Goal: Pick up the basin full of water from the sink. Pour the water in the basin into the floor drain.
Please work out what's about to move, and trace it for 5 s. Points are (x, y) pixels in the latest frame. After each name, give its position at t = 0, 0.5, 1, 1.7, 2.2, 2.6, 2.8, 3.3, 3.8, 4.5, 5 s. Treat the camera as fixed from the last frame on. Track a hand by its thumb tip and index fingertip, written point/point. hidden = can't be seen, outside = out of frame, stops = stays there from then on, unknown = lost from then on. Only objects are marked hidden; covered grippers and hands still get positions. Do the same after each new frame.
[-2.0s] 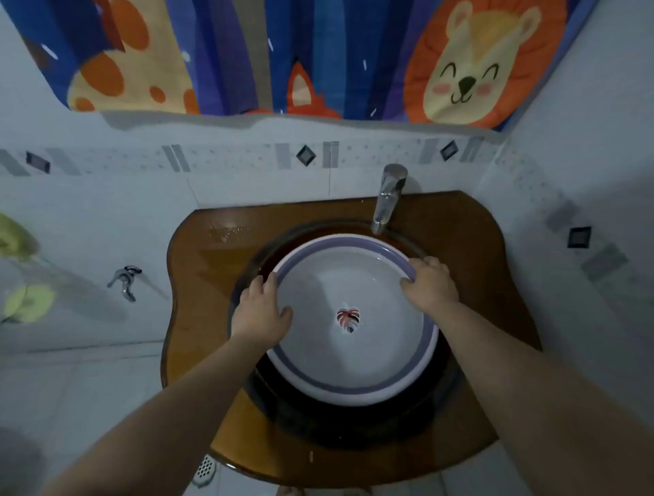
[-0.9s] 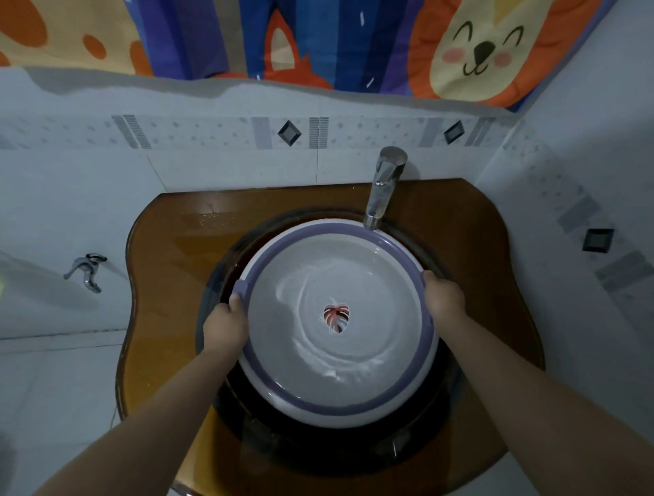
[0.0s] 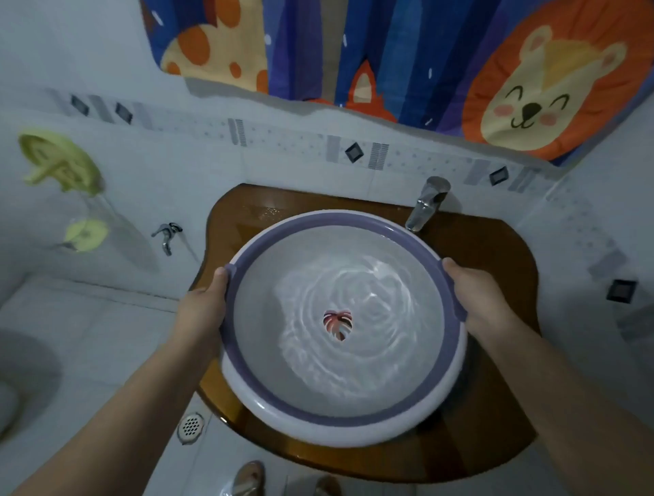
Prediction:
white basin with purple rim: (341, 326) (218, 348) outside outside (88, 397) (135, 389) (145, 387) (158, 395) stops
left hand: (222, 261)/(233, 295) (54, 315)/(72, 347) outside outside outside/(20, 429) (64, 405)/(84, 417) (79, 404)/(97, 415) (99, 407)/(111, 422) (101, 409)/(109, 423) (108, 406)/(117, 420) (114, 405)/(118, 419)
right hand: (443, 261)/(431, 278) (322, 238)/(317, 258) (107, 284)/(107, 303) (91, 317)/(100, 331) (142, 330)/(144, 338) (170, 334)/(174, 344) (179, 334)/(182, 346) (192, 342)/(196, 353) stops

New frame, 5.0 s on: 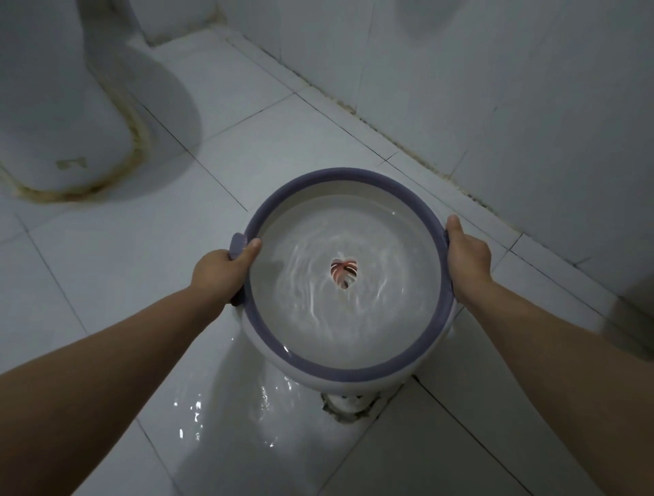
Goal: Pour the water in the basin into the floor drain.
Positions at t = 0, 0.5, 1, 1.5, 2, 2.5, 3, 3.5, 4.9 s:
white basin with purple rim: (345, 277) (346, 280) (345, 281) (344, 281) (347, 280) (351, 273) (352, 270) (356, 263) (360, 264)
left hand: (256, 237)/(247, 270) (250, 237)/(245, 271) (232, 231)/(240, 271) (236, 246)/(243, 260) (240, 248)/(247, 259) (246, 241)/(250, 253) (242, 238)/(251, 250) (251, 230)/(254, 241) (258, 234)/(262, 238)
right hand: (452, 215)/(441, 249) (455, 215)/(437, 246) (453, 220)/(442, 251) (449, 224)/(443, 249) (452, 221)/(449, 250) (460, 216)/(451, 246) (460, 212)/(452, 243) (468, 207)/(457, 236) (466, 222)/(464, 237)

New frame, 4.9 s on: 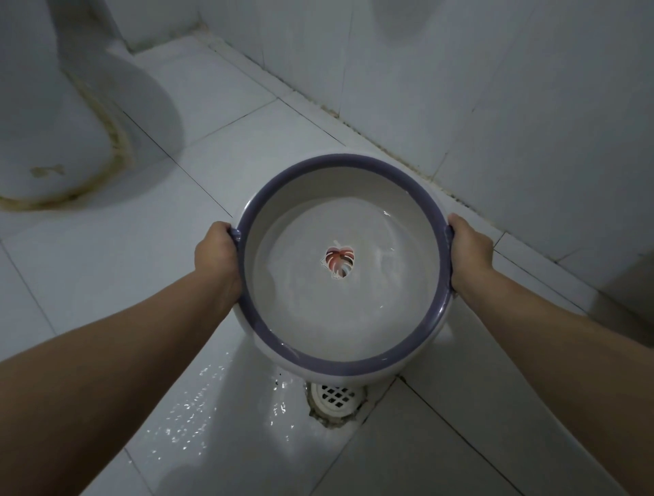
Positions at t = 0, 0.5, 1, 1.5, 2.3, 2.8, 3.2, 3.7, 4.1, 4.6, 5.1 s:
left hand: (239, 238)/(242, 242) (237, 239)/(243, 244) (235, 241)/(239, 253) (233, 248)/(230, 253) (226, 250)/(231, 255) (221, 256)/(227, 258) (215, 252)/(227, 256) (214, 257)/(226, 264) (213, 256)/(227, 262) (210, 264)/(223, 270) (208, 265)/(220, 272)

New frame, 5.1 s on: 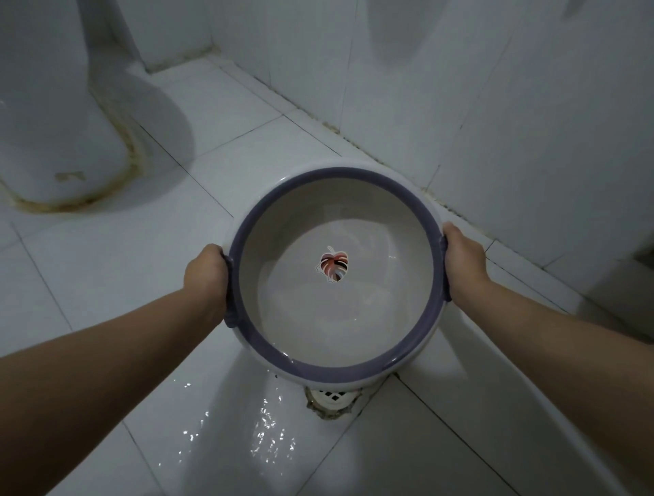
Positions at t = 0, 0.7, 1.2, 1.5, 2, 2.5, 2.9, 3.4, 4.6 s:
left hand: (216, 261)/(228, 266) (213, 263)/(229, 270) (209, 265)/(226, 276) (208, 266)/(224, 276) (210, 261)/(219, 271) (201, 276)/(217, 284) (202, 279)/(216, 288) (205, 277)/(218, 288) (202, 282)/(216, 293)

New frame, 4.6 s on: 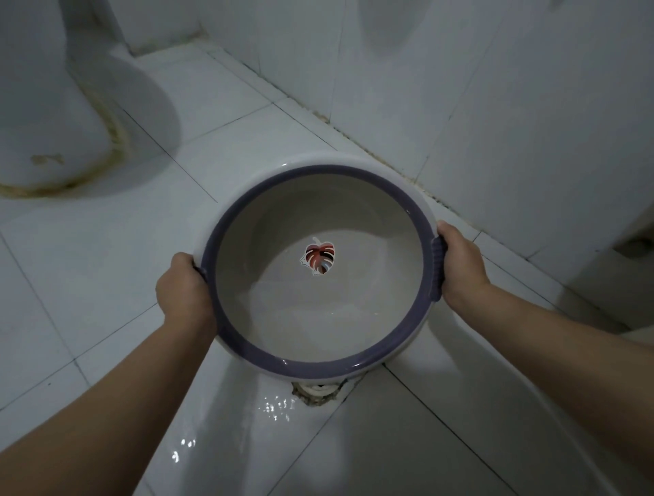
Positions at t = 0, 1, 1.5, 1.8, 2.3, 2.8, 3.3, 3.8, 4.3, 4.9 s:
white basin with purple rim: (320, 268) (319, 266) (317, 266) (317, 267) (319, 271) (324, 271) (320, 269) (315, 267) (313, 267) (302, 258)
left hand: (185, 267)/(199, 278) (189, 271)/(197, 283) (192, 282)/(181, 290) (192, 284)/(181, 291) (188, 287)/(180, 298) (186, 287)/(182, 298) (173, 283)/(170, 295) (167, 282)/(168, 289) (164, 280)/(168, 281) (154, 275)/(147, 290)
right hand: (435, 225)/(430, 243) (434, 226)/(422, 235) (437, 241)/(434, 251) (442, 246)/(438, 254) (444, 253)/(441, 258) (451, 261)/(450, 257) (451, 260)/(450, 260) (450, 258)/(448, 257) (448, 256)/(441, 266) (441, 238)/(439, 245)

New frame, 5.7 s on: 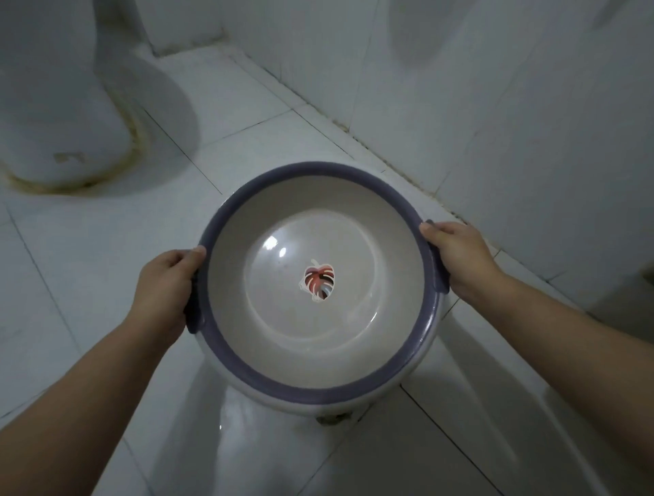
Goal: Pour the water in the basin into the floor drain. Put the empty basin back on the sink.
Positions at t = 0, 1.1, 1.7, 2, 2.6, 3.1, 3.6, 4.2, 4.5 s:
white basin with purple rim: (318, 285) (257, 152) hidden hidden hidden hidden hidden hidden hidden
left hand: (200, 244)/(210, 257) (85, 37)/(92, 69) unknown
right hand: (420, 221)/(415, 233) (391, 76)/(389, 115) unknown

